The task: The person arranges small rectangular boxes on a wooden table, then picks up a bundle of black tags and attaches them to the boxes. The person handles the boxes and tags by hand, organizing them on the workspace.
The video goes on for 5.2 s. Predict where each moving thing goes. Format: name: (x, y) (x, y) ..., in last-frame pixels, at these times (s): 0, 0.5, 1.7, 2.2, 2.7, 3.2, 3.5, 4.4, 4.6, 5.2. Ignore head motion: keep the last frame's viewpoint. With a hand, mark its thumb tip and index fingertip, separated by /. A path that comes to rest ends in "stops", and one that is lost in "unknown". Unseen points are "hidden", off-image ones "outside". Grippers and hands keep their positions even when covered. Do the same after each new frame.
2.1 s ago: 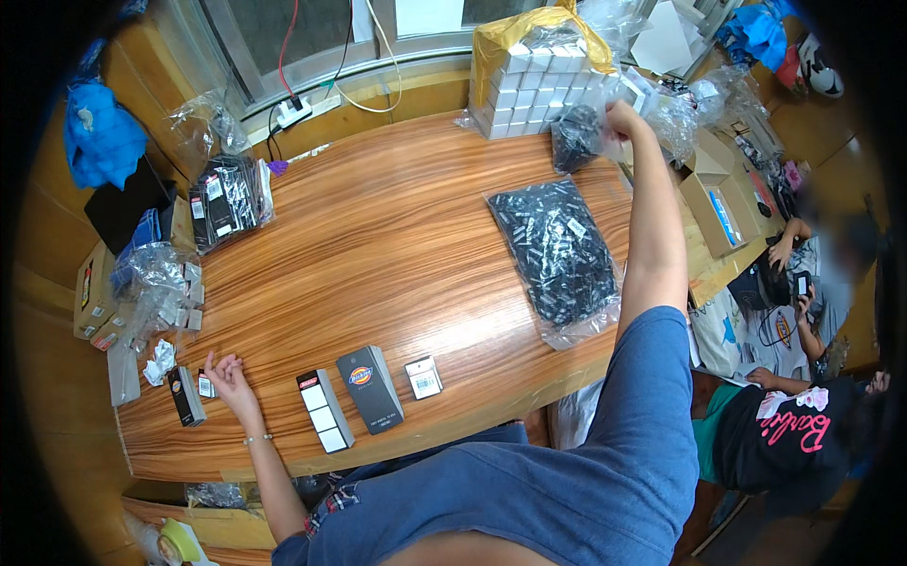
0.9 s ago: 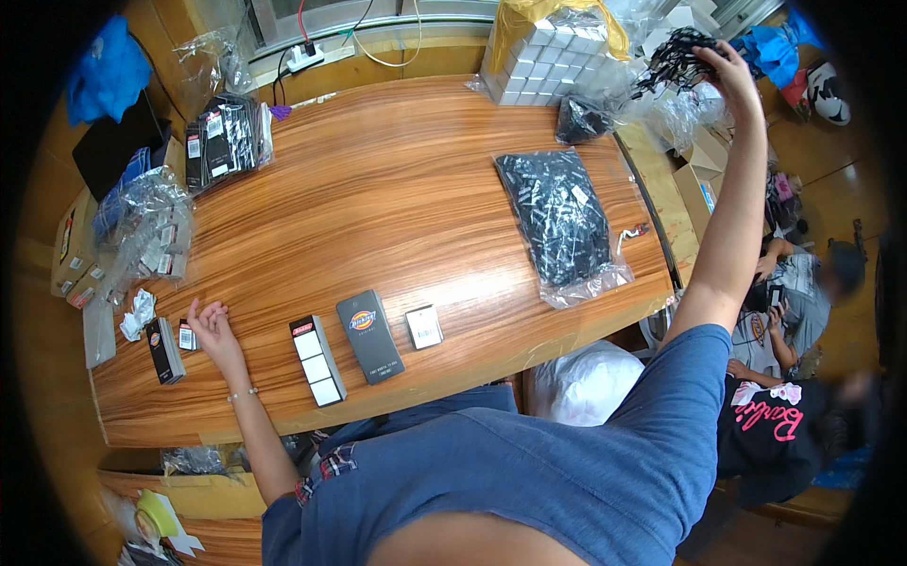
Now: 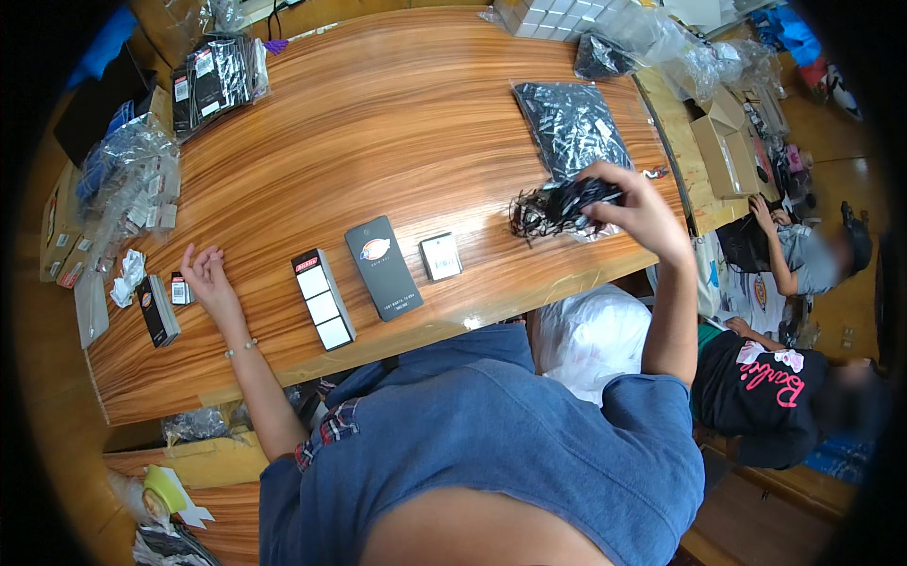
bundle of black tag strings: (561, 205) (520, 233) (547, 208) (532, 215) (502, 231) stops
black string with plastic seal: hidden hidden hidden hidden hidden (549, 209) (620, 176) (522, 205) (488, 197) (479, 181)
left hand: (212, 254)/(194, 244) (216, 253)/(208, 243) (217, 252)/(215, 246) (217, 253)/(215, 246) (218, 253)/(215, 246) (218, 250)/(216, 244) (218, 250)/(217, 243) (211, 244)/(207, 233) (343, 217)/(343, 187) (486, 182)/(461, 185)
right hand: (591, 212)/(580, 188) (539, 229)/(527, 217) (584, 180)/(588, 147) (581, 185)/(572, 170) (564, 198)/(559, 190) (549, 219)/(558, 211) (619, 189)/(630, 181) (522, 217)/(528, 214) (490, 210)/(498, 205) (479, 188)/(475, 141)

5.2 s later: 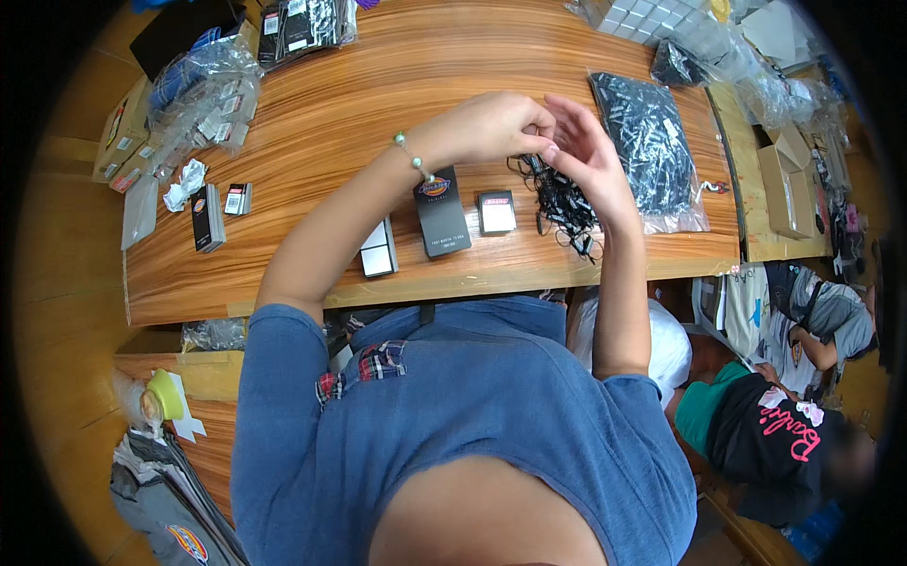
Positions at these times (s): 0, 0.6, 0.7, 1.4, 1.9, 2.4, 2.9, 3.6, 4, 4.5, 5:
black string with plastic seal: (547, 144) (537, 141) (538, 137) (545, 125) (545, 126) hidden hidden hidden hidden hidden hidden
large black Dickies tag: (442, 212) (442, 212) (442, 212) (442, 212) (442, 212) (442, 212) (437, 195) (438, 197) (487, 170) (485, 161) (477, 159)
small barcode tag: (496, 212) (496, 212) (496, 212) (496, 212) (496, 212) (496, 212) (502, 204) (511, 198) (487, 170) (485, 151) (479, 146)
left hand: (553, 145)/(530, 146) (536, 126)/(524, 134) (534, 124)/(523, 133) (548, 120)/(556, 106) (549, 128)/(559, 91) (436, 198)/(417, 162) (432, 185)/(415, 165) (434, 164)/(437, 157) (480, 153)/(475, 144) (477, 141)/(475, 106) (473, 136)/(470, 115)
right hand: (546, 149)/(548, 108) (537, 143)/(531, 113) (539, 137)/(535, 111) (561, 128)/(549, 118) (552, 120)/(546, 122) (509, 207)/(513, 190) (507, 203)/(514, 185) (522, 193)/(529, 191) (504, 159)/(524, 162) (518, 127)/(516, 124) (515, 135)/(522, 134)

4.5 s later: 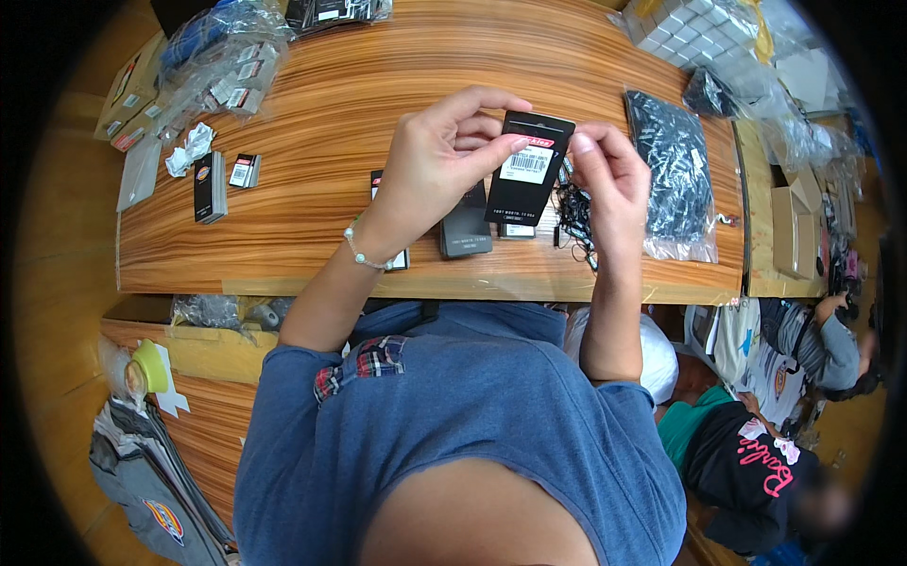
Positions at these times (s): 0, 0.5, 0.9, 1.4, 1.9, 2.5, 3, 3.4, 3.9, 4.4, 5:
black string with plastic seal: hidden hidden hidden hidden hidden hidden (548, 176) (593, 127) (621, 142) (603, 153) (607, 132)
large black Dickies tag: (526, 170) (516, 166) (529, 180) (535, 182) (579, 125) (584, 116) (570, 111) (605, 134) (526, 94) (566, 173) (569, 166)
narrow tag with white panels: (387, 222) (387, 222) (387, 222) (387, 222) (387, 222) (387, 222) (387, 222) (387, 222) (387, 222) (387, 222) (376, 200)
left hand: (520, 147)/(523, 109) (514, 141)/(513, 117) (532, 147)/(528, 123) (544, 148)/(536, 128) (559, 147)/(568, 120) (559, 147)/(570, 125) (542, 137)/(564, 126) (560, 132)/(584, 122) (575, 157)/(589, 151) (396, 192)/(396, 144) (374, 178)/(372, 150)
right hand: (563, 140)/(560, 135) (559, 148)/(567, 148) (553, 143)/(564, 147) (559, 140)/(566, 141) (574, 138)/(584, 135) (576, 134)/(580, 135) (577, 135)/(575, 135) (587, 139)/(592, 120) (672, 118)/(659, 115) (631, 126)/(626, 115) (612, 133)/(616, 116)

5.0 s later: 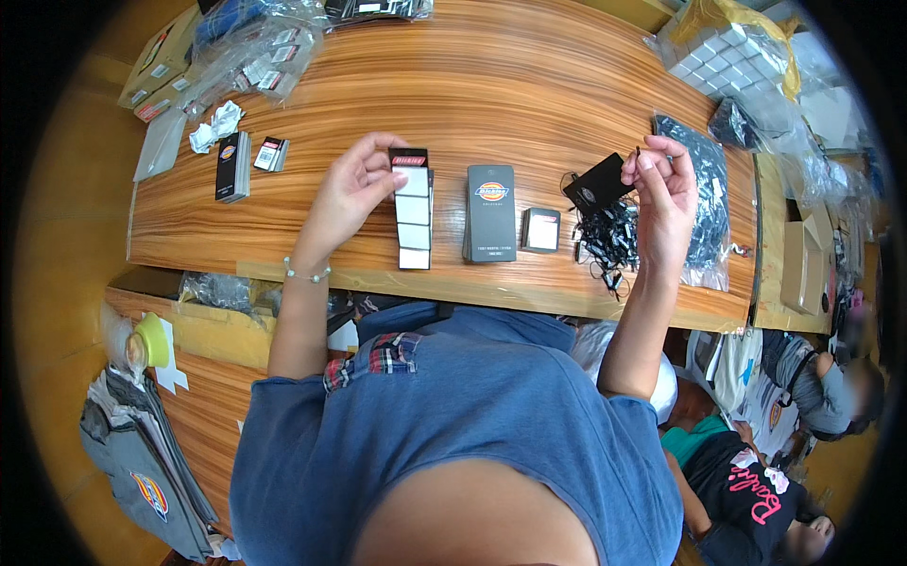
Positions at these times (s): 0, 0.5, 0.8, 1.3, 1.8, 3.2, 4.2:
black string with plastic seal: (638, 156) (627, 154) (628, 156) (627, 172) (626, 167) (644, 130) (626, 136)
large black Dickies tag: (599, 185) (596, 192) (608, 190) (602, 192) (593, 196) (601, 121) (596, 122)
narrow tag with white panels: (411, 198) (602, 146) (622, 141) (654, 134) (668, 137) (516, 55) (601, 116)
left hand: (406, 176)/(406, 147) (595, 138)/(605, 109) (603, 146)/(614, 121) (615, 147)/(632, 135) (624, 153)/(644, 140) (582, 110)/(607, 96) (616, 163)/(612, 96)
right hand: (643, 157)/(648, 141) (628, 139)/(645, 127) (633, 143)/(652, 137) (648, 140)/(667, 131) (662, 145)/(671, 122) (686, 124)/(684, 121) (717, 120)/(705, 100)

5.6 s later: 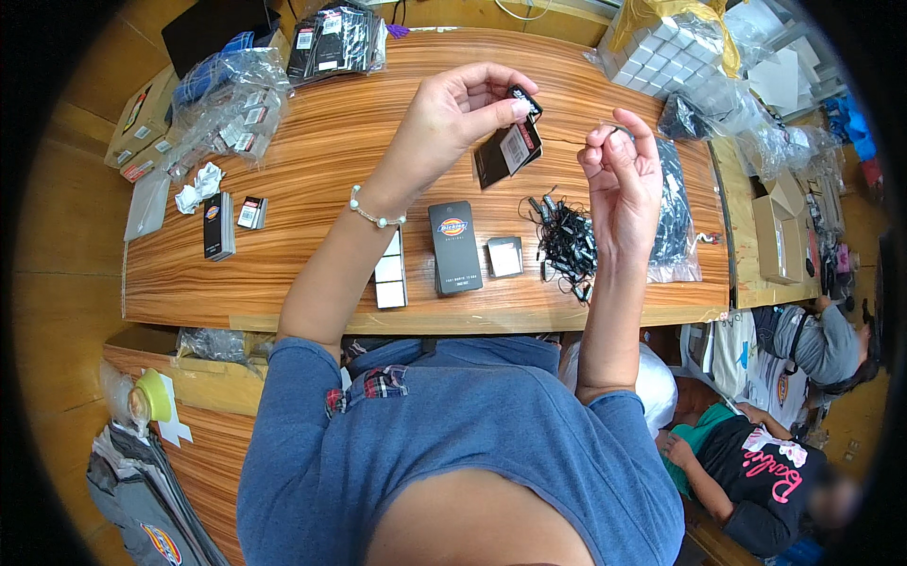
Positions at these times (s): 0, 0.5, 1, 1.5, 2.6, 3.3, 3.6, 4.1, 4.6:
black string with plastic seal: (526, 103) (527, 97) (530, 126) (532, 136) (541, 156) (499, 132) (524, 142) (526, 167) (537, 191)
large black Dickies tag: (503, 156) (497, 152) (503, 175) (513, 194) (527, 215) (494, 200) (504, 197) (493, 193) (514, 228)
small barcode tag: (517, 146) (520, 143) (511, 164) (511, 188) (526, 207) (493, 190) (506, 190) (503, 190) hidden
left hand: (524, 108)/(533, 88) (523, 102)/(534, 84) (513, 128)/(530, 116) (516, 134)/(533, 118) (523, 151)/(536, 145) (484, 134)/(491, 118) (503, 143)/(511, 129) (505, 168)/(515, 156) (519, 198)/(528, 179)
right hand: (619, 139)/(617, 122) (594, 129)/(591, 116) (560, 143)/(556, 129) (549, 150)/(559, 127) (552, 163)/(565, 152) (516, 136)/(528, 131) (538, 149)/(550, 143) (533, 176)/(546, 146) (543, 204)/(553, 170)

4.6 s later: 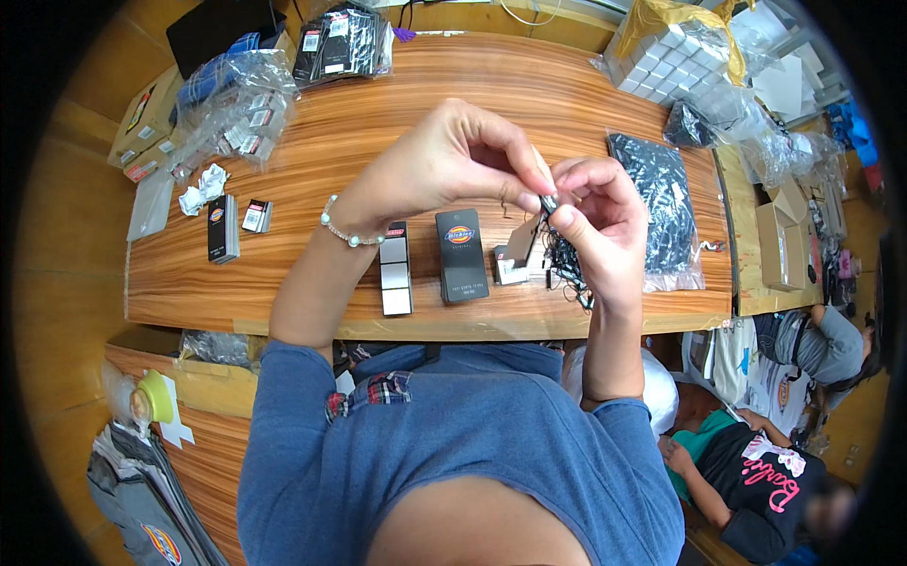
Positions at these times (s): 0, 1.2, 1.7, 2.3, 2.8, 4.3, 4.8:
black string with plastic seal: (548, 204) (559, 215) (537, 173) (526, 196) (539, 218) (537, 208) (534, 176)
large black Dickies tag: (524, 241) (529, 252) (510, 219) (500, 235) (517, 273) (506, 251) (518, 214)
small barcode tag: hidden hidden (517, 216) (506, 232) hidden hidden hidden
narrow tag with white panels: (523, 241) (527, 248) hidden hidden (525, 279) (504, 248) (518, 216)
left hand: (530, 211)/(540, 193) (535, 214)/(545, 208) (520, 184)/(544, 164) (503, 200)/(526, 185) (506, 214)/(527, 207) (516, 212)/(523, 196) (512, 178)/(524, 163)
right hand: (554, 218)/(564, 183) (564, 222)/(576, 211) (553, 196)/(550, 196) (540, 207)/(547, 211) (544, 220)/(550, 227) (547, 208)/(553, 200) (556, 177)/(546, 173)

